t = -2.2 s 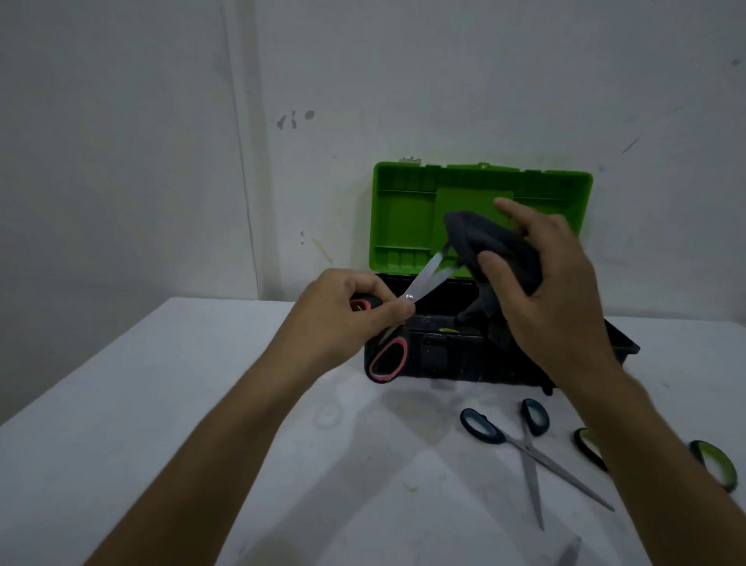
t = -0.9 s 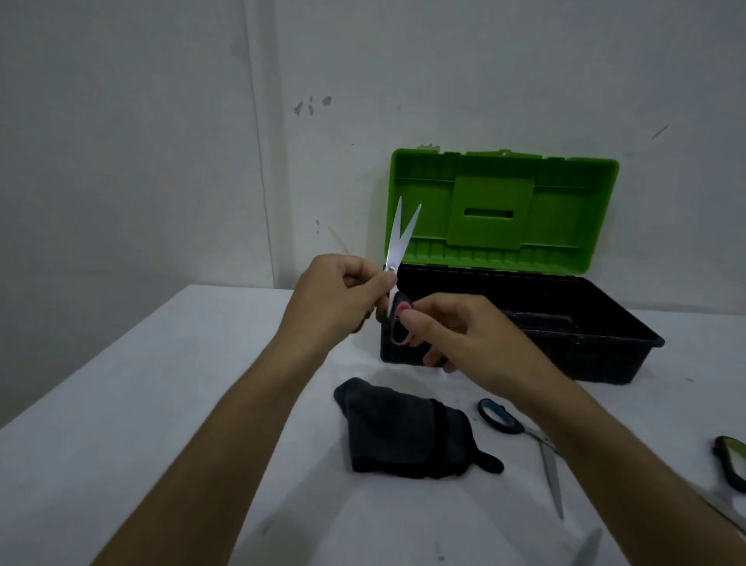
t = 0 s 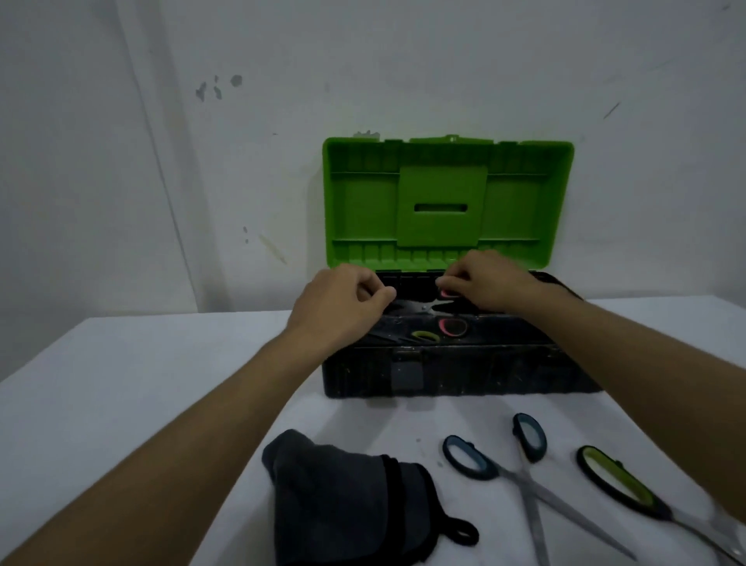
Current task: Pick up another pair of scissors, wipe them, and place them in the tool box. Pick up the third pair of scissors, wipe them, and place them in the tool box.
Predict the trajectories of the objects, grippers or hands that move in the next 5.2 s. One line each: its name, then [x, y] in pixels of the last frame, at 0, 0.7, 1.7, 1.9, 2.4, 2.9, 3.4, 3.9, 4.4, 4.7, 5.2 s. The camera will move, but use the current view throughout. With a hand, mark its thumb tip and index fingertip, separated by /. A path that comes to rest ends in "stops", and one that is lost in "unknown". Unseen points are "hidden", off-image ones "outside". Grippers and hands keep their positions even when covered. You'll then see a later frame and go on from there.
pink and black handled scissors: [430, 308] [461, 328] stops
dark grey cloth: [356, 504] [356, 504] [356, 504] [356, 504] [309, 489] [348, 385] [363, 305] [402, 311] [397, 303] [369, 293] [415, 271]
blue and black handled scissors: [523, 481] [523, 481] [432, 370] [306, 374] [196, 377] [243, 275] [299, 296] [266, 288] [200, 243] [299, 292] [320, 307]
left hand: [395, 285]/[387, 297] [477, 318]/[453, 341] [410, 393]/[398, 391] [296, 399]/[297, 411] [202, 407]/[216, 383] [248, 275]/[261, 285] [295, 294]/[314, 316] [259, 289]/[282, 305] [199, 243]/[226, 267] [319, 303]/[322, 340] [311, 294]/[322, 328]
right hand: [435, 279]/[443, 293] [491, 313]/[506, 325] [498, 483]/[516, 505] [429, 498]/[449, 510] [271, 548]/[281, 441] [334, 406]/[326, 363] [367, 348]/[339, 290] [412, 340]/[379, 295] [392, 324]/[374, 269] [353, 298]/[352, 228] [438, 276]/[416, 228]

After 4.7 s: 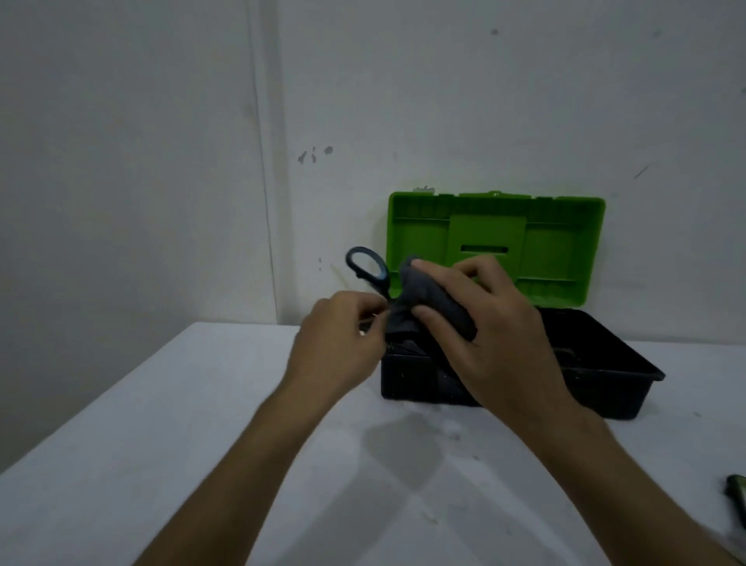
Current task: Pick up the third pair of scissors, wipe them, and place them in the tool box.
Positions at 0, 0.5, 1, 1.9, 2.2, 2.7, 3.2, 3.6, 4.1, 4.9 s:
dark grey cloth: [429, 306] [462, 294] [470, 302] [454, 314] [505, 289] [544, 275] [481, 307] [471, 321] [478, 314] [469, 319]
blue and black handled scissors: [386, 299] [400, 310] [399, 317] [403, 310] [394, 311] [396, 301] [401, 309] [430, 323] [417, 329] [412, 328]
left hand: [395, 309]/[398, 333] [391, 302]/[396, 326] [392, 311]/[396, 335] [387, 306]/[400, 326] [385, 306]/[391, 329] [384, 302]/[392, 309] [382, 309]/[390, 305] [416, 326]/[422, 325] [424, 326]/[409, 340] [419, 332]/[400, 332]
right hand: [422, 304]/[423, 259] [480, 296]/[465, 262] [499, 300]/[465, 276] [443, 319]/[430, 289] [491, 295]/[482, 265] [525, 278]/[520, 247] [466, 309]/[455, 275] [460, 320]/[450, 296] [470, 314]/[465, 285] [464, 323]/[454, 300]

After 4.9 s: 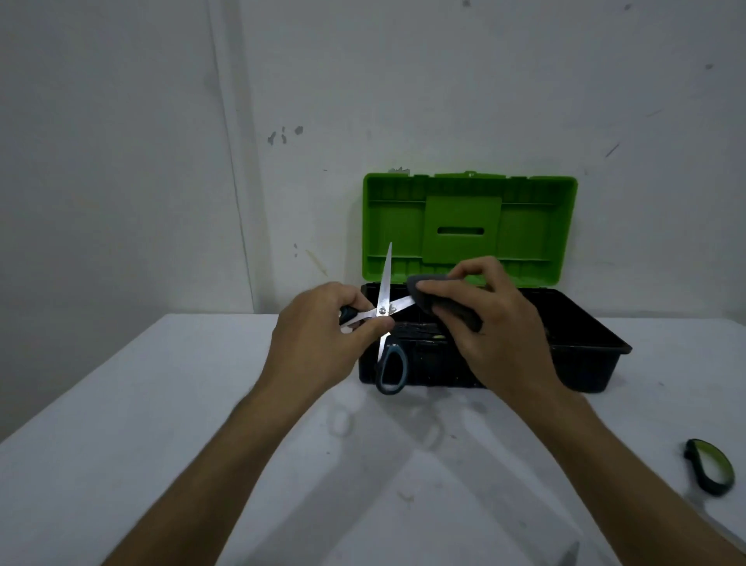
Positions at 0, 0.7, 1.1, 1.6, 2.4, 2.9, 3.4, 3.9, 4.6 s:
dark grey cloth: [443, 301] [446, 288] [474, 280] [489, 278] [439, 310] [442, 296] [461, 300] [476, 279] [423, 396]
blue and black handled scissors: [382, 310] [395, 303] [396, 316] [421, 343] [409, 353] [388, 326] [388, 323] [386, 315] [329, 296]
left hand: [391, 315]/[373, 316] [404, 310]/[386, 308] [404, 327]/[383, 313] [430, 357]/[392, 314] [420, 364]/[377, 323] [398, 334]/[355, 304] [395, 327]/[383, 329] [391, 319]/[379, 320] [336, 299]/[325, 304]
right hand: [437, 305]/[427, 282] [447, 302]/[431, 278] [474, 282]/[459, 254] [485, 271]/[476, 242] [434, 304]/[420, 281] [440, 299]/[435, 268] [455, 297]/[448, 271] [470, 281]/[466, 252] [390, 356]/[378, 330]

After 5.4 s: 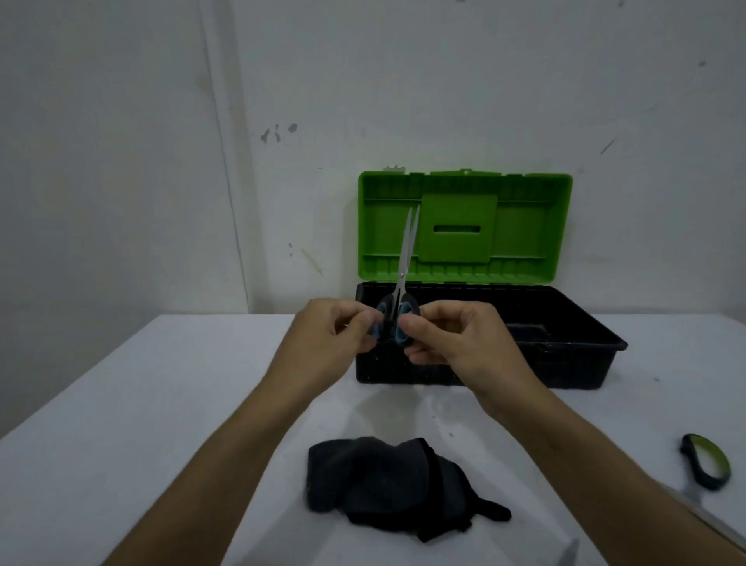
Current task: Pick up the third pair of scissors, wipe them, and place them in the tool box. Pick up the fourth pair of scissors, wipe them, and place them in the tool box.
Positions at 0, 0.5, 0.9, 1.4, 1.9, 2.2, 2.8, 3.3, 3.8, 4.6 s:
dark grey cloth: [396, 485] [396, 485] [396, 485] [396, 485] [397, 487] [409, 466] [478, 327] [422, 241] [471, 246] [465, 250]
blue and black handled scissors: [401, 280] [442, 292] [421, 300] [433, 326] stops
green and black handled scissors: [568, 555] [568, 555] [568, 555] [568, 555] [568, 555] outside [410, 505] [402, 288] [417, 309] [400, 310]
left hand: [368, 309]/[385, 310] [388, 301]/[425, 310] [373, 304]/[379, 324] [407, 330]/[388, 362] [374, 412]/[365, 457] outside/[453, 558] [368, 485]/[359, 494] [408, 286]/[366, 315] [429, 343]/[364, 341] [409, 329]/[350, 344]
right hand: [403, 320]/[399, 323] [405, 332]/[425, 335] [434, 321]/[444, 317] [427, 314]/[437, 322] [374, 491]/[363, 421] [406, 461]/[389, 408] [498, 320]/[471, 291] [444, 228]/[440, 185] [475, 239]/[477, 206] [476, 247]/[463, 215]

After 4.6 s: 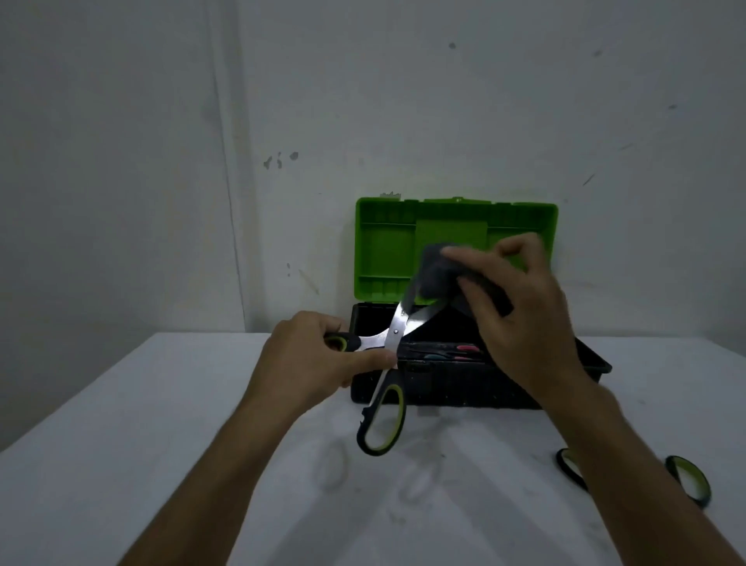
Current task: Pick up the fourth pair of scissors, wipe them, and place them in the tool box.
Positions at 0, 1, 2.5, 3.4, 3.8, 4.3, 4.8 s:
dark grey cloth: [455, 278] [460, 277] [445, 275] [431, 291] [507, 256] [433, 307] [422, 310]
green and black handled scissors: [394, 334] [391, 317] [404, 295] [379, 288] [374, 306] [379, 300] [377, 295]
left hand: [402, 352]/[346, 365] [396, 334]/[344, 352] [410, 363]/[376, 333] [349, 292]/[359, 330] [365, 328]/[353, 332] [369, 324]/[355, 310] [369, 320]/[350, 276]
right hand: [465, 276]/[453, 246] [464, 286]/[446, 263] [453, 279]/[438, 257] [438, 294]/[422, 272] [513, 244]/[498, 216] [439, 314]/[427, 279] [430, 317]/[414, 285]

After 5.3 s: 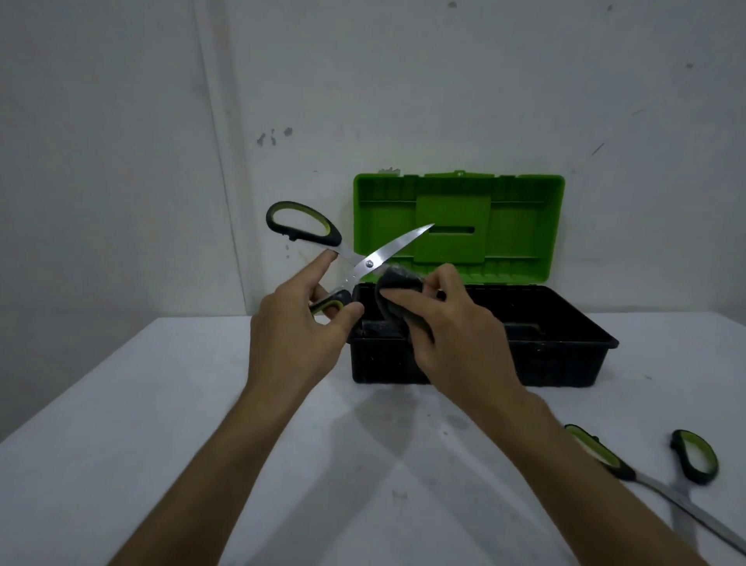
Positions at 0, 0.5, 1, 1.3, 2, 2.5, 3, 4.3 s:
dark grey cloth: [401, 299] [412, 305] [413, 311] [402, 303] [442, 310] [460, 285] [480, 279] [436, 462]
green and black handled scissors: [366, 266] [359, 276] [360, 280] [370, 277] [351, 274] [395, 294] [393, 295] [394, 278]
left hand: [364, 297]/[335, 239] [354, 303]/[331, 245] [361, 309]/[328, 250] [376, 312]/[334, 246] [355, 307]/[315, 248] [384, 323]/[365, 245] [385, 325]/[374, 262] [361, 289]/[380, 305]
right hand: [404, 319]/[388, 287] [419, 306]/[397, 273] [419, 303]/[394, 275] [408, 300]/[383, 270] [448, 295]/[424, 273] [468, 270]/[451, 244] [489, 267]/[477, 243] [391, 314]/[385, 317]

